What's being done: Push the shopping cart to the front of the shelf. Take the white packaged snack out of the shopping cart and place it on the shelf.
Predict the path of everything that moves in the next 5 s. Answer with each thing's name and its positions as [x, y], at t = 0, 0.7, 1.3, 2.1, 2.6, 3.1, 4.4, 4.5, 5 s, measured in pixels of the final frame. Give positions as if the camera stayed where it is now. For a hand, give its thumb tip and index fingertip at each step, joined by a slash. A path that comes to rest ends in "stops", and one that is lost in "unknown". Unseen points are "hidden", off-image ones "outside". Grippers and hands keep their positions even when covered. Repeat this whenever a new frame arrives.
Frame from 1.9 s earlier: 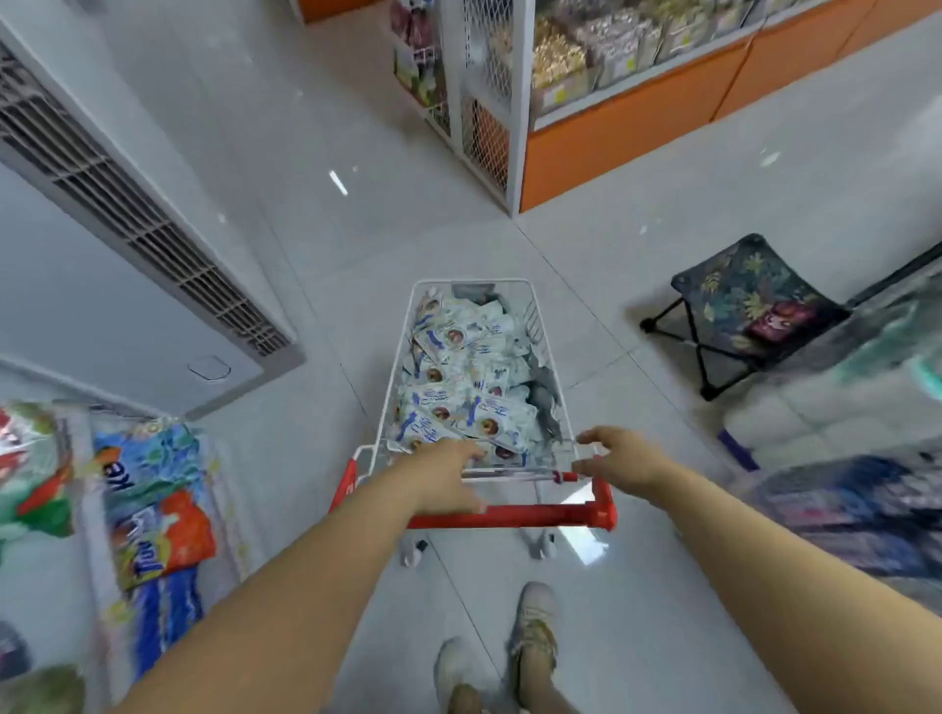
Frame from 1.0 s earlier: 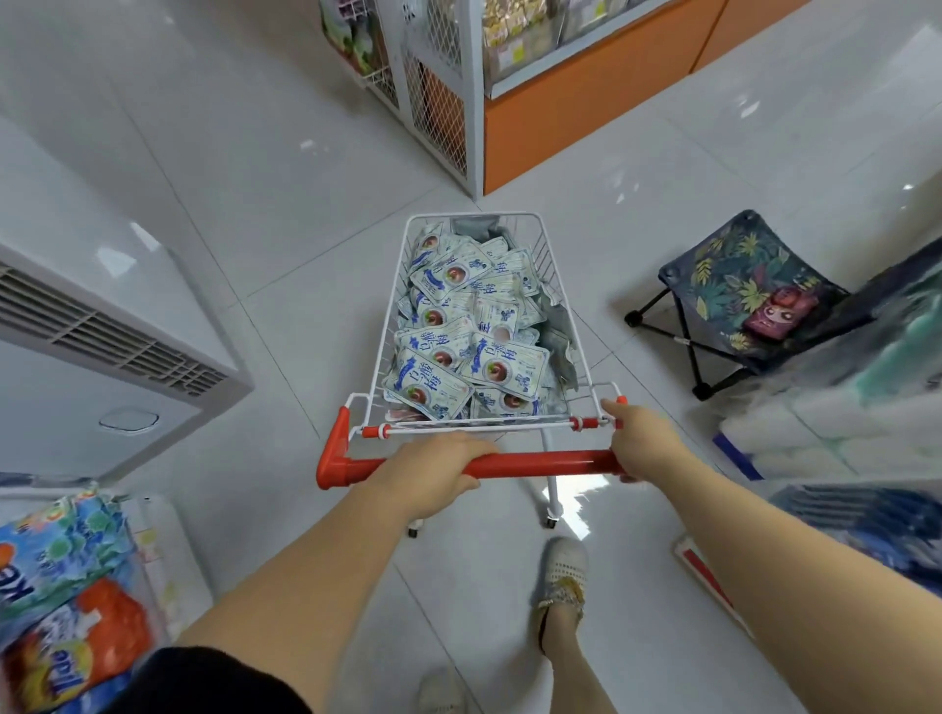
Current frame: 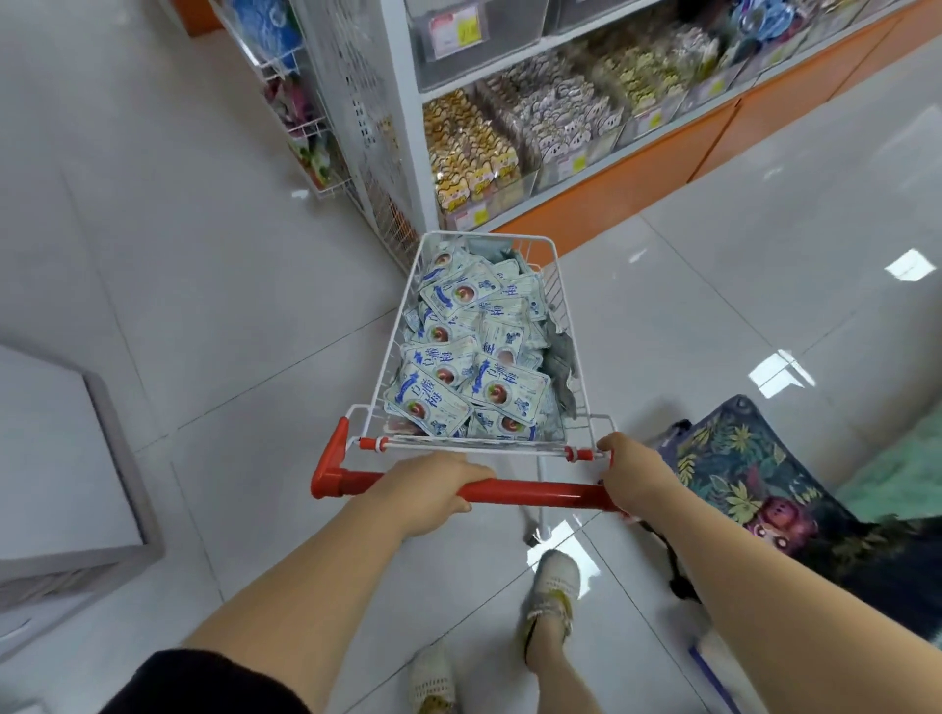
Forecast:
shopping cart with red handle: [480, 365] [640, 214] [713, 145] [823, 66] [822, 61] [841, 45] [860, 138] [854, 141] [872, 136]
white snack packet: [509, 390] [509, 390] [509, 390] [791, 125] [788, 127] [716, 82] [714, 144] [708, 154] [729, 170]
white snack packet: hidden hidden hidden hidden hidden hidden [828, 175] [828, 175] [816, 190]
left hand: [468, 506]/[496, 489] [604, 314]/[620, 300] [655, 214]/[676, 209] [755, 105]/[743, 119] [756, 95]/[741, 115] [739, 41]/[722, 49] [759, 95]/[733, 115] [750, 110]/[729, 124] [769, 129]/[750, 140]
right hand: [619, 476]/[601, 446] [698, 321]/[687, 332] [741, 244]/[729, 265] [784, 143]/[795, 136] [770, 145]/[795, 144] [769, 40]/[763, 38] [762, 197]/[767, 185] [786, 200]/[774, 185] [821, 205]/[821, 193]

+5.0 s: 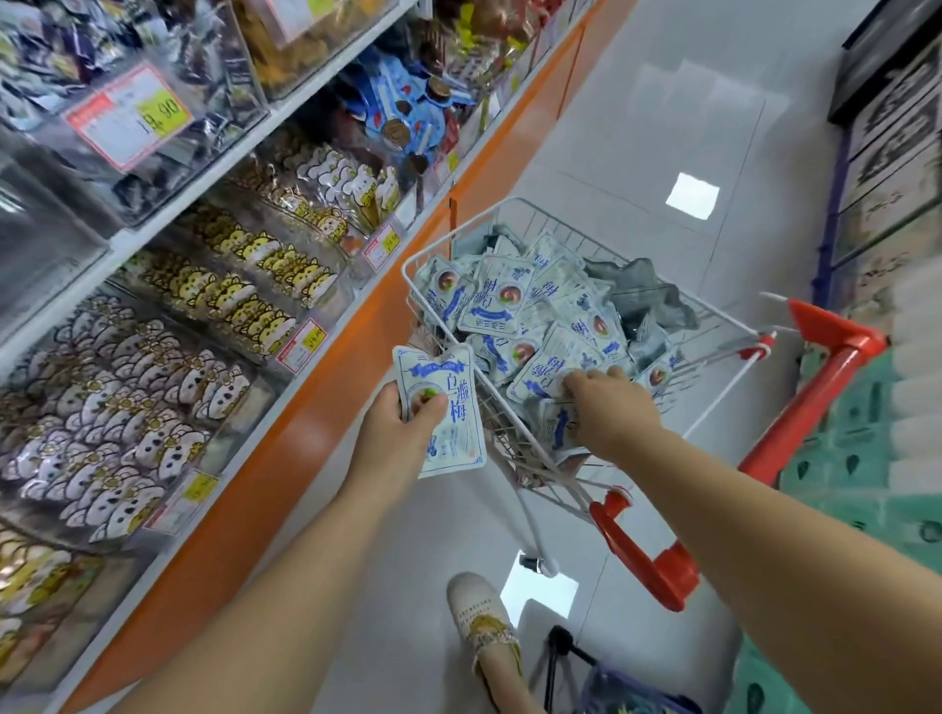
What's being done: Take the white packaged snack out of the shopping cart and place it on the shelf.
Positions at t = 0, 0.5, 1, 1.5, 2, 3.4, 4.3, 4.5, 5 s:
white snack packet: [442, 409] [248, 408] outside outside outside outside outside stops
white snack packet: [567, 420] [374, 342] outside outside outside outside outside stops
left hand: [449, 400]/[436, 404] [255, 387]/[243, 388] unknown
right hand: [583, 425]/[577, 393] [408, 288]/[420, 306] outside outside outside outside outside outside [431, 313]/[416, 287]

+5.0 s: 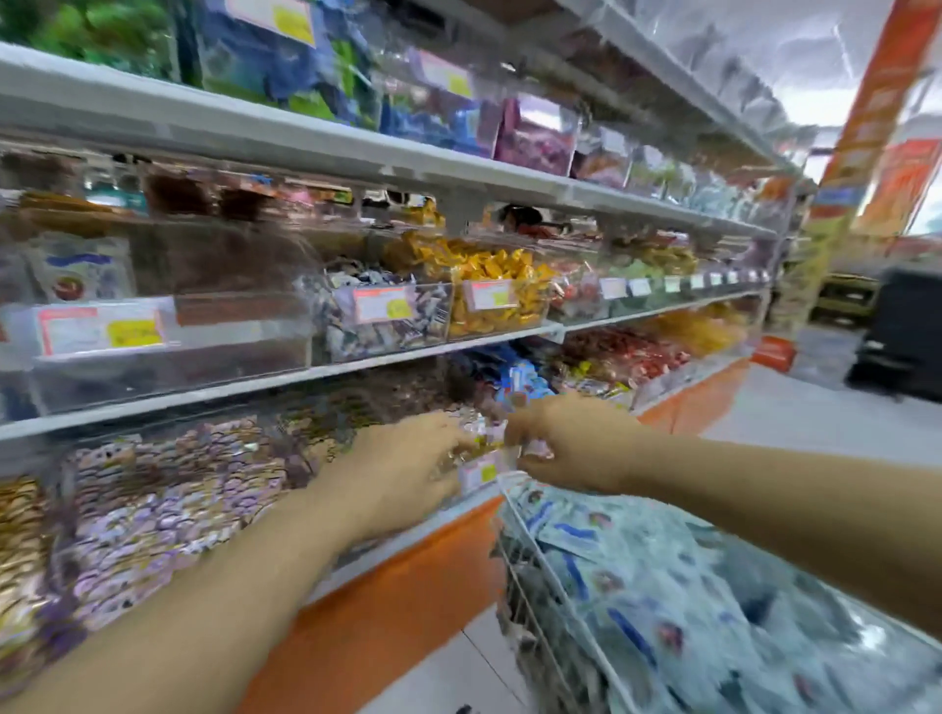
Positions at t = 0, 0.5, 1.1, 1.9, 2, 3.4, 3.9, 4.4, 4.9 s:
bunch of white snack packets: hidden [611, 597] [635, 603] [625, 533] [608, 510] [496, 483] [340, 441] [62, 388] outside
left hand: [464, 465]/[485, 446] [538, 583]/[567, 557] [564, 619]/[560, 593] [578, 566]/[553, 510] [577, 508]/[536, 462] [525, 472]/[465, 431] [375, 432]/[330, 401] [21, 338]/[45, 324] outside
right hand: [516, 462]/[508, 444] [641, 666]/[582, 582] [595, 606]/[622, 559] [592, 533]/[622, 523] [578, 488]/[613, 497] [616, 523]/[606, 513] [364, 420]/[363, 399] [57, 352]/[69, 311] outside

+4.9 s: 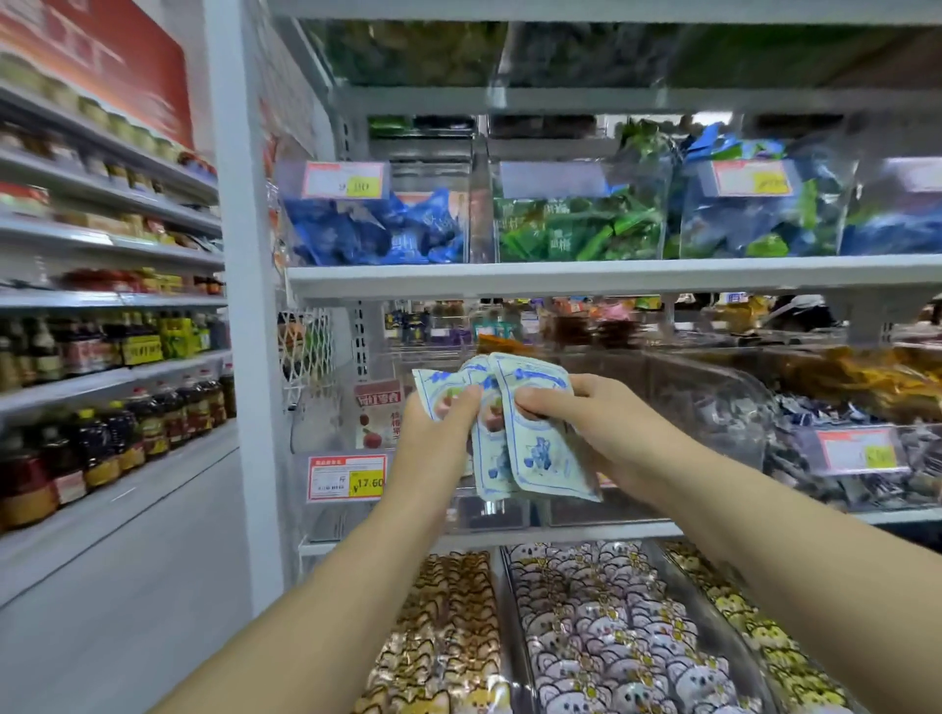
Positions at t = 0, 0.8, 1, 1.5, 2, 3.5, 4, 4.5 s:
bunch of white snack packets: [508, 427] [480, 410] [492, 403] [537, 381] [517, 389] [566, 363] [563, 419] [554, 420]
left hand: [485, 387]/[467, 389] [486, 393]/[446, 393] [464, 378]/[444, 383] [493, 362]/[485, 361] [485, 345]/[447, 344] [569, 356]/[545, 345] [545, 376]/[534, 350] [531, 372]/[526, 345]
right hand: [513, 400]/[514, 406] [482, 407]/[491, 395] [502, 401]/[494, 400] [561, 387]/[581, 377] [547, 439]/[551, 398] [593, 340]/[595, 339] [565, 420]/[570, 411] [559, 404]/[562, 406]

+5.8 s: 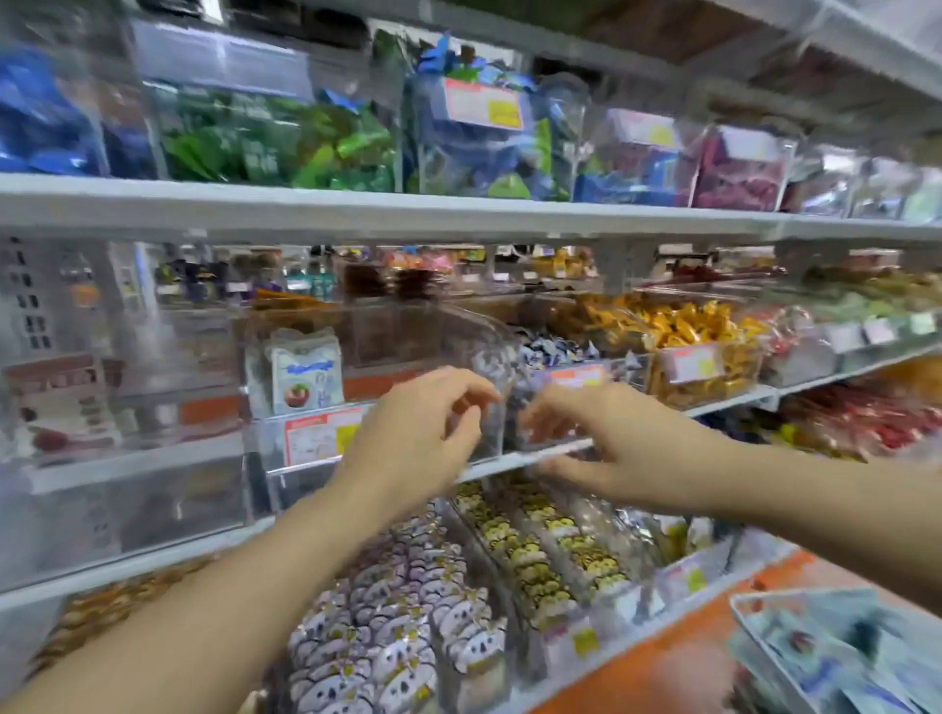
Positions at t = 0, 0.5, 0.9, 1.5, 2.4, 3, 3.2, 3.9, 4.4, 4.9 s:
shopping cart with red handle: [839, 655] [839, 655] outside outside outside outside outside outside outside hidden
white snack packet: hidden hidden hidden hidden [734, 586] [709, 602] [701, 630] [512, 628] [301, 678] [271, 667]
white snack packet: hidden hidden hidden hidden [826, 706] [797, 693] [837, 661] [591, 617] [396, 659] [308, 650]
left hand: [478, 411]/[500, 406] [790, 692]/[828, 670] outside/[807, 706] outside [745, 613]/[727, 578] [706, 631]/[703, 593] [690, 638]/[714, 627] [509, 667]/[560, 620] outside/[331, 644] [230, 657]/[321, 660]
right hand: [531, 468]/[523, 437] outside outside/[831, 640] outside [827, 686]/[801, 634] [835, 713]/[812, 711] [854, 619]/[845, 632] [632, 582]/[620, 600] [372, 661]/[389, 584] [294, 662]/[273, 627]

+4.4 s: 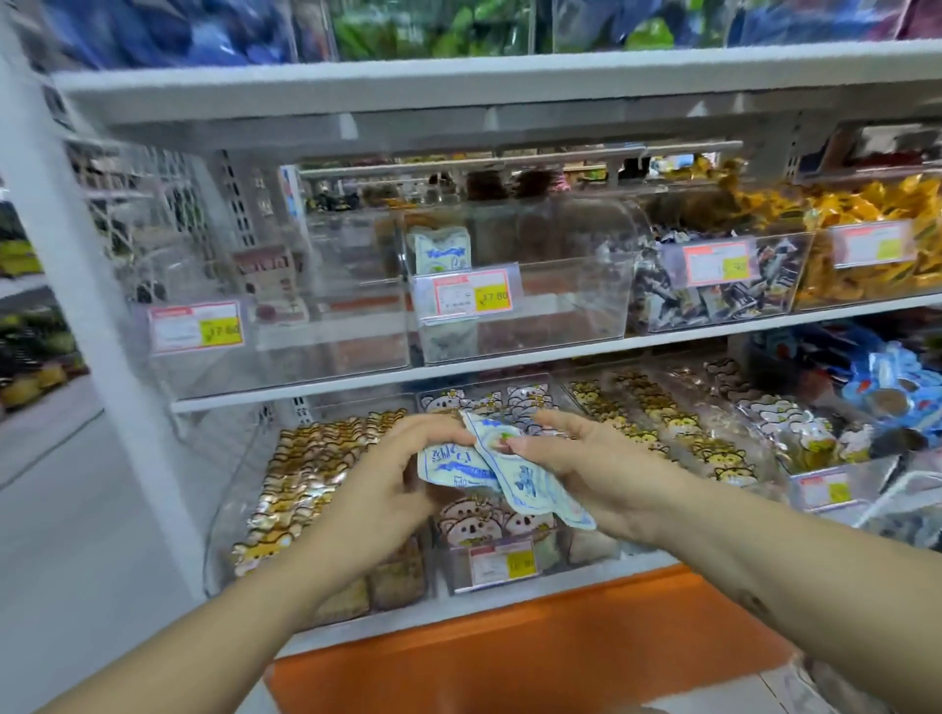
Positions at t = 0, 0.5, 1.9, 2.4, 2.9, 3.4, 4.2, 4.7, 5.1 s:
white snack packet: [456, 465] [439, 443] [469, 225] [451, 272] [445, 270] stops
white snack packet: [527, 471] [464, 437] [473, 228] [453, 275] stops
left hand: [462, 496]/[479, 441] [410, 433]/[471, 455] [469, 238]/[457, 212] [439, 244]/[441, 244] [424, 231]/[423, 204] [416, 224]/[417, 203] [437, 240]/[437, 211] [428, 248]/[431, 233] [429, 250]/[433, 230]
right hand: [511, 456]/[520, 426] [457, 433]/[440, 414] [479, 246]/[481, 194] [468, 295]/[464, 263] [441, 293]/[457, 281] [437, 292]/[458, 289] [455, 272]/[475, 244] [450, 269]/[469, 283] [456, 273]/[459, 293]

